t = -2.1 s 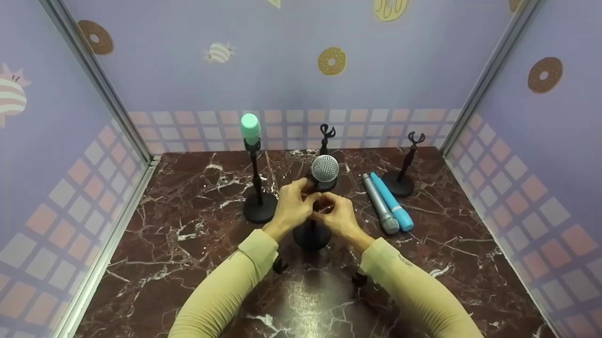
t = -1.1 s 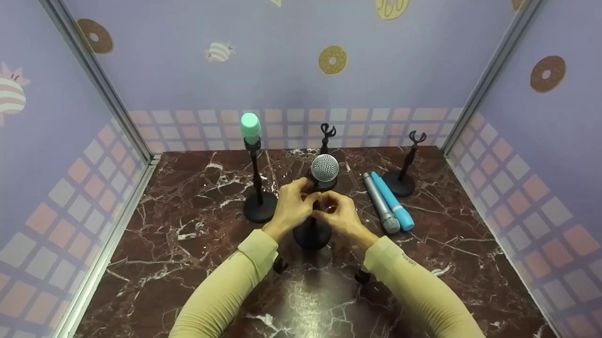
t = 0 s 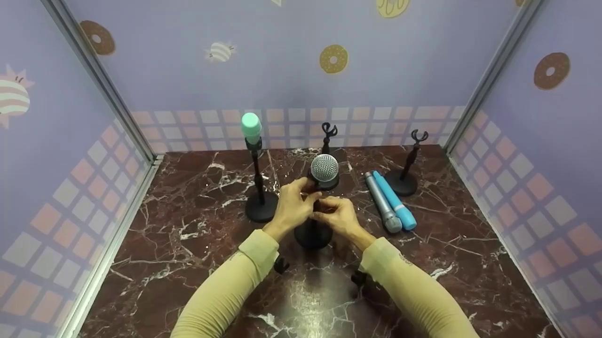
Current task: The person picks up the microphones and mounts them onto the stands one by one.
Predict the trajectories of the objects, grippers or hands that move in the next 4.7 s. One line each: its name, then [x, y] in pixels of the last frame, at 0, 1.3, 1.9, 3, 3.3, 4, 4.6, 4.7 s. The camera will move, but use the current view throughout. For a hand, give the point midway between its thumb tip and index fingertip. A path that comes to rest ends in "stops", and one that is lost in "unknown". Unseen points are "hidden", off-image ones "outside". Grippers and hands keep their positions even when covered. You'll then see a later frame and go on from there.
pink glitter microphone: [324, 171] [323, 171] [323, 171] [324, 171] [324, 171] [291, 170] [276, 168] [274, 168]
black microphone stand: [313, 222] [312, 221] [313, 223] [314, 212] [314, 212] [293, 211] [281, 210] [279, 209]
left hand: [315, 188] [314, 188] [311, 194] [307, 225] [306, 225] [288, 223] [276, 222] [274, 221]
right hand: [309, 206] [309, 204] [309, 208] [312, 225] [312, 226] [292, 227] [281, 225] [280, 225]

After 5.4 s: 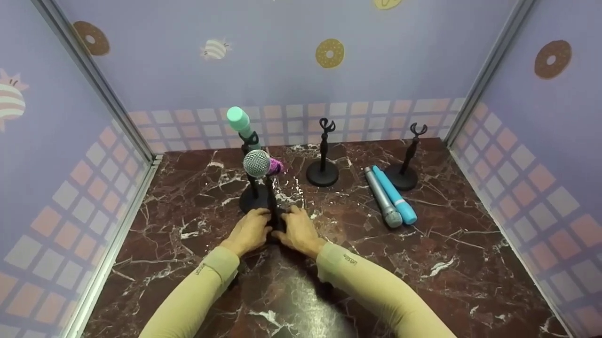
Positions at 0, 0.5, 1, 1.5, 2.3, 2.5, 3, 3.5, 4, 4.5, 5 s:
black microphone stand: [324, 156] [324, 156] [324, 156] [324, 156] [324, 156] [322, 145] [323, 142] [324, 139] [325, 138] [325, 146] [325, 154]
silver microphone: [382, 197] [382, 197] [382, 197] [382, 197] [382, 197] [382, 197] [379, 188] [371, 188] [369, 188] [364, 193] [356, 199]
left hand: [268, 220] [284, 223] [313, 202] [317, 185] [316, 173] [318, 171] [317, 161] [320, 158] [320, 158] [320, 163] [320, 169]
right hand: [275, 222] [288, 222] [321, 200] [363, 187] [378, 192] [379, 192] [381, 194] [366, 197] [364, 200] [362, 197] [354, 201]

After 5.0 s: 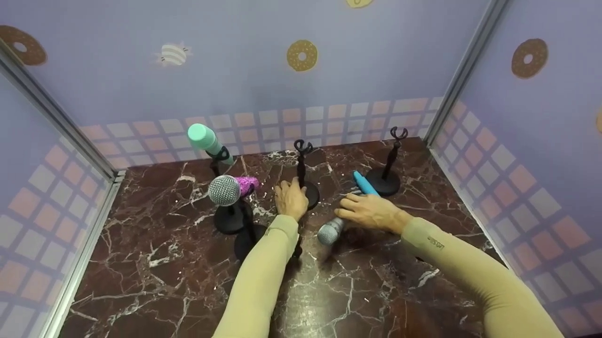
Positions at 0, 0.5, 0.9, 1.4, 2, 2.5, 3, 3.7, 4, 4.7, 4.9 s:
black microphone stand: [301, 177] [302, 186] [302, 193] [304, 202] [306, 214] [306, 223] [304, 230] [304, 237] stops
silver microphone: [338, 223] [334, 221] [333, 215] [334, 207] [336, 200] [334, 200] [329, 199] [310, 211] [302, 220] stops
left hand: [299, 179] [298, 188] [298, 194] [300, 204] [303, 219] [303, 228] [305, 232] [308, 215] stops
right hand: [336, 213] [333, 206] [334, 203] [335, 196] [334, 186] [325, 180] [319, 175] [308, 183] [300, 190] [302, 194] [299, 199]

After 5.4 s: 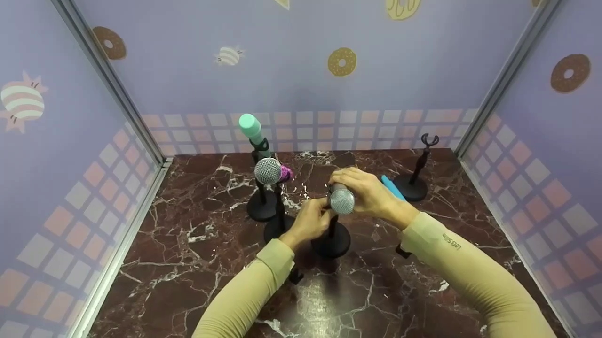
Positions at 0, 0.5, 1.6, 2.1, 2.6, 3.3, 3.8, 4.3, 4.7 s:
right hand: [331, 191] [333, 187] [338, 195] [336, 220] [330, 234] stops

